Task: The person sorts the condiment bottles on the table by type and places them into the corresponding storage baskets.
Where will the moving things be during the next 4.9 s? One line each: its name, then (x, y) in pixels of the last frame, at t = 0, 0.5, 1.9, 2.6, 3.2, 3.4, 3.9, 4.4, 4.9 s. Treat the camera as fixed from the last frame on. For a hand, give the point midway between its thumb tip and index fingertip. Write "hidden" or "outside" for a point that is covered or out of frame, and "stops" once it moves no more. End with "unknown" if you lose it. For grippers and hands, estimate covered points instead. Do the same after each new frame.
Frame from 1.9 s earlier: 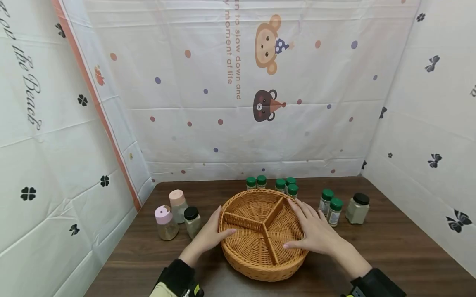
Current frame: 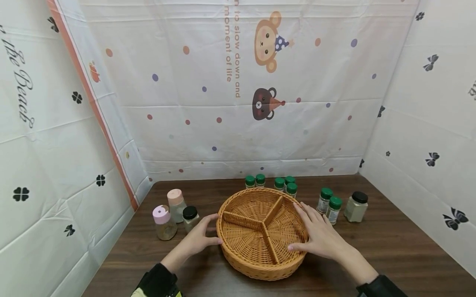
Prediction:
right hand: (294, 226) (296, 226) (304, 221) (318, 218) (327, 214) (327, 216) (327, 220) (329, 223) (331, 226)

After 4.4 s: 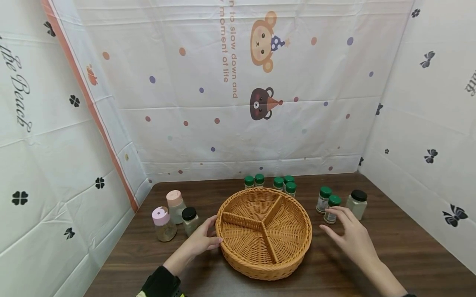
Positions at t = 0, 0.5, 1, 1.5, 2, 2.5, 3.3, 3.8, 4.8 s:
right hand: (328, 222) (331, 225) (335, 226) (341, 224) (347, 220) (354, 215) (367, 209) (369, 207) (370, 203)

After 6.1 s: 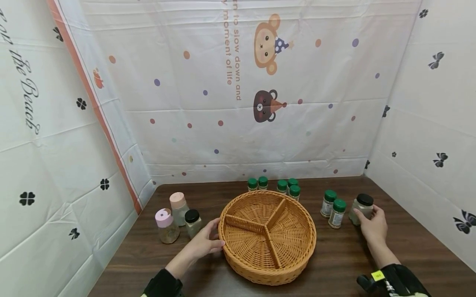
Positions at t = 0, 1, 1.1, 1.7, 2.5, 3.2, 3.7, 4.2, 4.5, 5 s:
square glass spice jar with black lid: (361, 209) (361, 209) (361, 209) (361, 206) (360, 200) (360, 193) (357, 188) (350, 185) (346, 184) (336, 182)
right hand: (373, 208) (373, 208) (373, 207) (374, 204) (372, 199) (372, 191) (369, 185) (362, 181) (357, 180) (347, 178)

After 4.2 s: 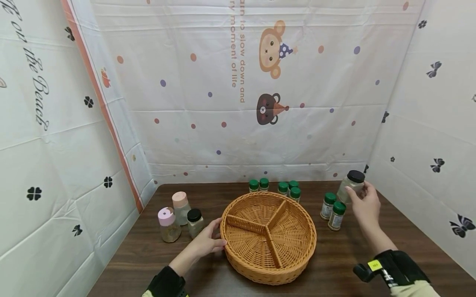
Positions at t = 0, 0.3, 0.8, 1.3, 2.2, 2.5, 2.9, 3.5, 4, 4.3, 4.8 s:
square glass spice jar with black lid: (350, 187) (346, 186) (337, 185) (326, 184) (293, 184) (285, 185) (275, 187) (262, 194) (250, 202) (250, 205) (246, 202)
right hand: (362, 184) (357, 183) (348, 181) (335, 181) (300, 180) (291, 182) (281, 184) (266, 191) (256, 199) (254, 202) (252, 201)

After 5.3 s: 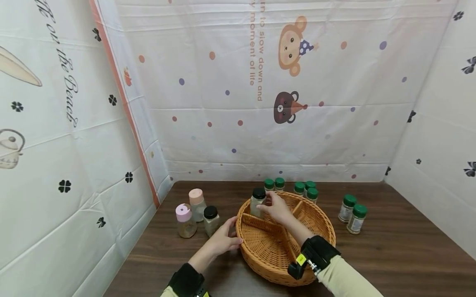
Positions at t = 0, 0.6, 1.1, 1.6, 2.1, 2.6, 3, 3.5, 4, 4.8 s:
right hand: (263, 201) (259, 204) (257, 207) (259, 207) (258, 206) (259, 205) (260, 202) (261, 200) (260, 196) (257, 190)

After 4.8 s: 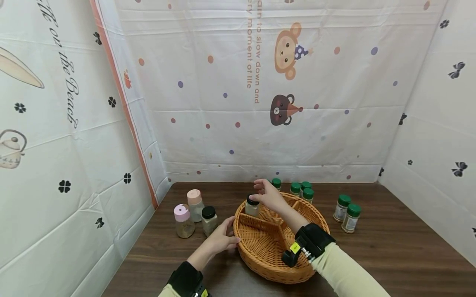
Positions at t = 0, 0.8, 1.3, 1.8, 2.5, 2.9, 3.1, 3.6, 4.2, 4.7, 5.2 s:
right hand: (254, 190) (249, 187) (246, 188) (244, 190) (236, 193) (230, 196) (225, 198) (217, 203) (209, 209) (209, 214) (210, 216)

